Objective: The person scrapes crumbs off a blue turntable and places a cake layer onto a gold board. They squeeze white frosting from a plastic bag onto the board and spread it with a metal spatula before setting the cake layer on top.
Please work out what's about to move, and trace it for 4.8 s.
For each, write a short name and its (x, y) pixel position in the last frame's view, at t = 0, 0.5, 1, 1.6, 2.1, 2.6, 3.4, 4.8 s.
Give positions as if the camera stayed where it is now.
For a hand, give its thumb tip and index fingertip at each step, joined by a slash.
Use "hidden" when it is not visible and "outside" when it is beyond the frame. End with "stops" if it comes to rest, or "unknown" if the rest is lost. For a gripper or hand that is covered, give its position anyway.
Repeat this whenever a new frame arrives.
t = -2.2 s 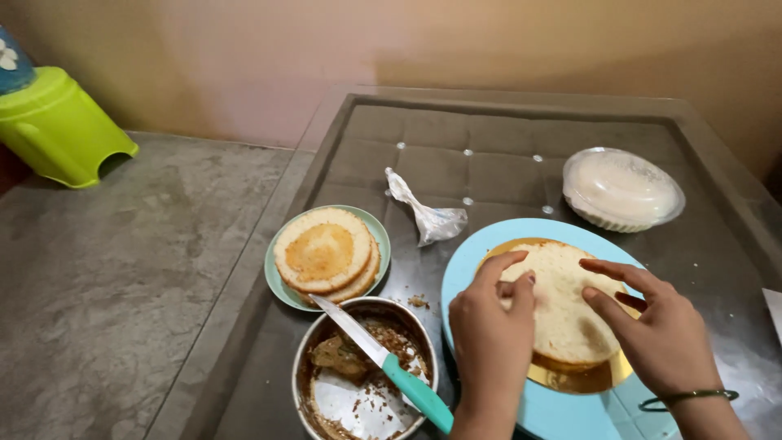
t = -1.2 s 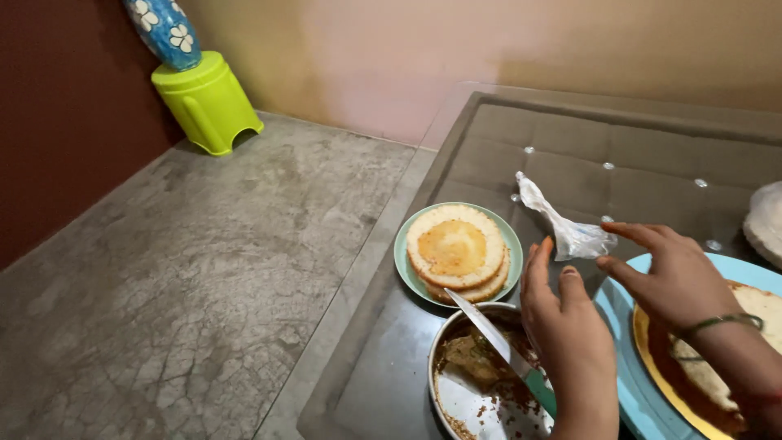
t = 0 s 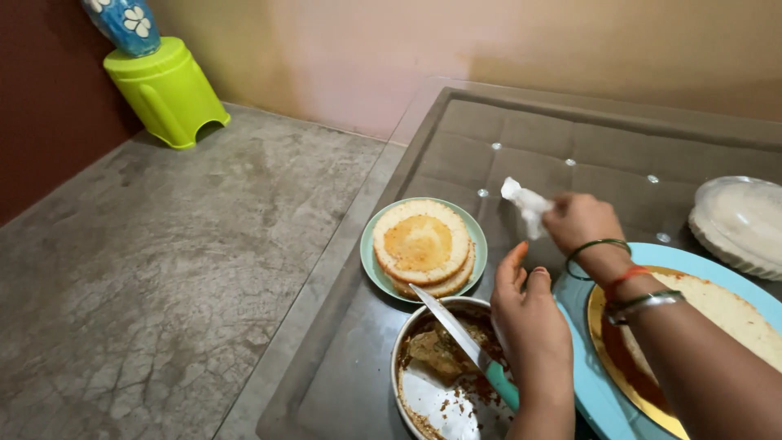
plastic piping bag of white frosting: (535, 205) (649, 262) (771, 315) outside outside outside outside outside
left hand: (539, 268)/(525, 244) (646, 306)/(661, 240) (750, 338)/(772, 289) outside outside outside outside outside
right hand: (546, 212)/(552, 204) (701, 291)/(682, 264) (701, 365)/(721, 304) outside/(771, 289) outside outside outside/(776, 304) (778, 345)/(751, 305)

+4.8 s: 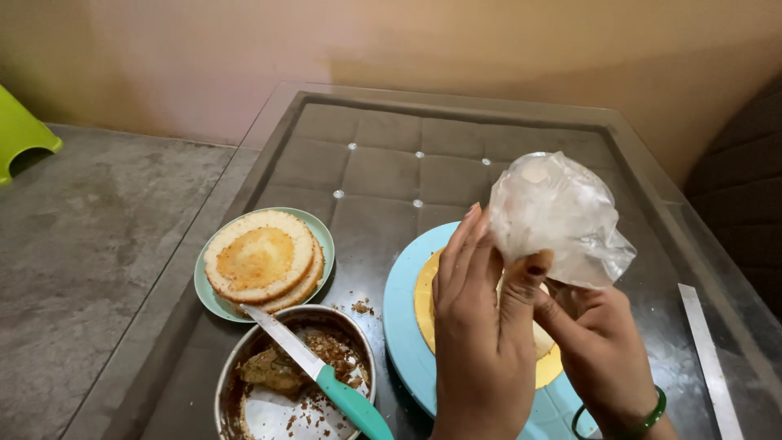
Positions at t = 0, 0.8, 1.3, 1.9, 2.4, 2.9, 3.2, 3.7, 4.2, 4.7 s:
round pale sponge cake layer: (525, 315) (525, 315) (525, 315) (525, 315) (525, 315) (525, 315) (525, 315) (525, 315) (525, 315) (486, 306)
plastic piping bag of white frosting: (550, 244) (564, 243) (536, 257) (512, 268) (517, 273) (516, 269) (522, 266) (665, 245) (648, 266) (576, 276)
left hand: (535, 263)/(538, 248) (559, 265)/(553, 269) (515, 255)/(536, 242) (471, 243)/(505, 258) (473, 247)/(507, 252) (469, 237)/(502, 260) (476, 236)/(505, 255) (478, 254)/(466, 224) (450, 282)/(434, 275) (457, 280)/(432, 268)
right hand: (530, 293)/(517, 262) (612, 265)/(564, 238) (558, 278)/(516, 283) (521, 301)/(503, 311) (537, 312)/(511, 302) (519, 319)/(510, 322) (518, 315)/(516, 321) (645, 251)/(624, 270) (613, 264)/(597, 277) (560, 293)/(557, 290)

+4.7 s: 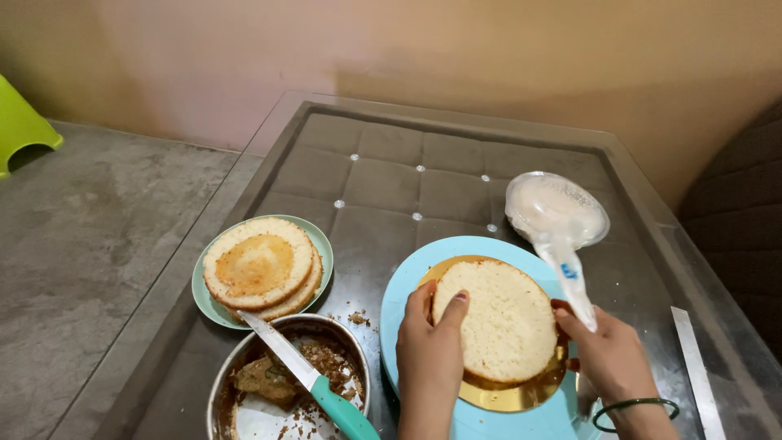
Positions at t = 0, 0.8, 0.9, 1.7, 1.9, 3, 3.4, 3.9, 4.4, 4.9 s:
round pale sponge cake layer: (495, 320) (503, 328) (506, 329) (518, 307) (522, 304) (389, 267) stops
plastic piping bag of white frosting: (577, 296) (580, 295) (580, 294) (607, 288) (604, 288) (555, 244) (547, 247) (542, 245) (531, 243) (570, 253)
left hand: (460, 294)/(436, 281) (440, 284)/(432, 281) (438, 285)/(434, 281) (436, 286)/(430, 269) (443, 274)/(478, 263) (318, 279)/(368, 237) stops
right hand: (561, 312)/(557, 308) (558, 315)/(553, 314) (559, 315)/(553, 313) (598, 295)/(574, 294) (595, 294)/(571, 288) (547, 225)/(541, 280) (535, 231)/(533, 282) (526, 223)/(517, 270) (514, 267)/(502, 252) (536, 253)/(531, 280)

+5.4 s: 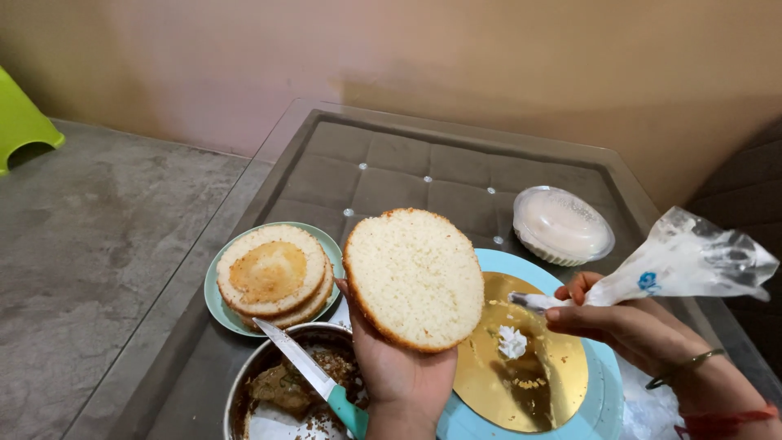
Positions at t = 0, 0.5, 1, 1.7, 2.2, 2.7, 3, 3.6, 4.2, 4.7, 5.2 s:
plastic piping bag of white frosting: (635, 282) (624, 273) (633, 275) (628, 293) (633, 287) (617, 274) (602, 273) (546, 278) (516, 279) (516, 280) (567, 264)
right hand: (557, 314)/(578, 309) (553, 309)/(579, 303) (556, 298)/(534, 288) (608, 262)/(540, 270) (619, 269)/(551, 282) (569, 295)/(528, 304) (550, 306)/(520, 313) (534, 315)/(519, 323) (529, 320)/(522, 322) (540, 318)/(535, 322) (557, 310)/(538, 303)

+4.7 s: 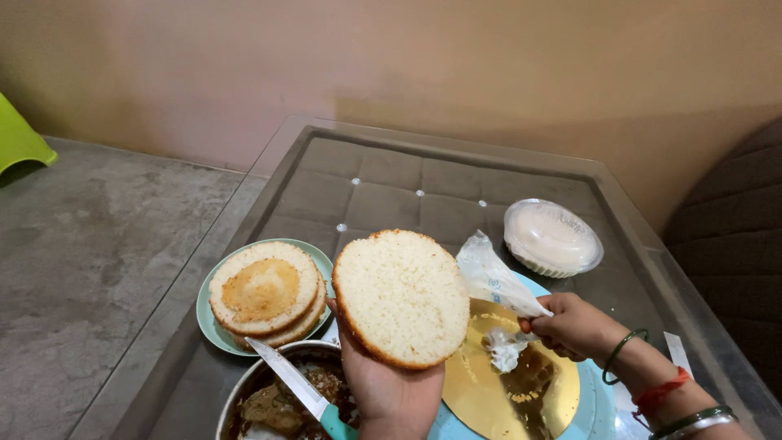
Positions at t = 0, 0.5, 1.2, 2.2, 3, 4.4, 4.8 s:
round pale sponge cake layer: (401, 299) (396, 300) (392, 296) (402, 297) (414, 297) (416, 298) (416, 290)
plastic piping bag of white frosting: (507, 291) (556, 274) (524, 265) (545, 260) (524, 261) (556, 213) (491, 193)
right hand: (532, 328)/(527, 332) (548, 320)/(529, 313) (551, 294)/(542, 309) (566, 287)/(548, 301) (556, 274)/(550, 265) (571, 233)/(582, 218) (519, 214)/(520, 194)

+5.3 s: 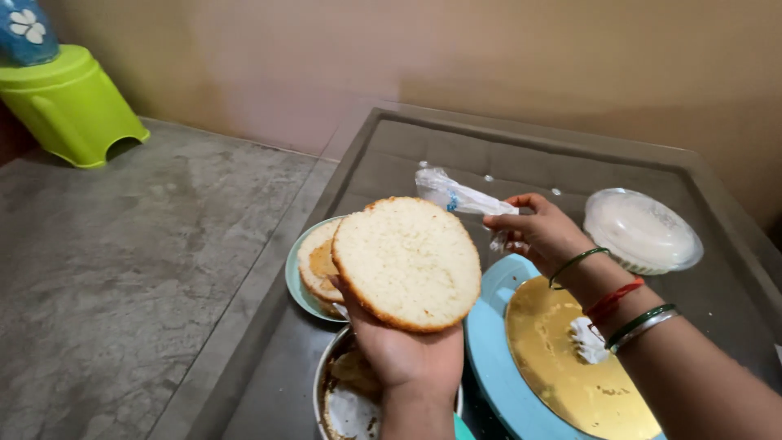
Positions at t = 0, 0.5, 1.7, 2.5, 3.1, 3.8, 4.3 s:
round pale sponge cake layer: (406, 264) (342, 265) (489, 311) (656, 383) (643, 370) (482, 294) (480, 311)
plastic piping bag of white frosting: (468, 200) (436, 291) (373, 298) stops
long metal spatula: (778, 356) (778, 356) (778, 356) outside (762, 437) (715, 384) (704, 398)
left hand: (336, 279)/(376, 231) (267, 296)/(309, 232) (418, 319)/(463, 275) (558, 351)/(625, 325) (550, 342)/(616, 321) (426, 294)/(458, 249) (424, 310)/(455, 274)
right hand: (491, 220)/(501, 206) (431, 277)/(443, 268) (615, 333)/(614, 319) (752, 437)/outside outside (729, 392)/(711, 380) (687, 384)/(711, 403)

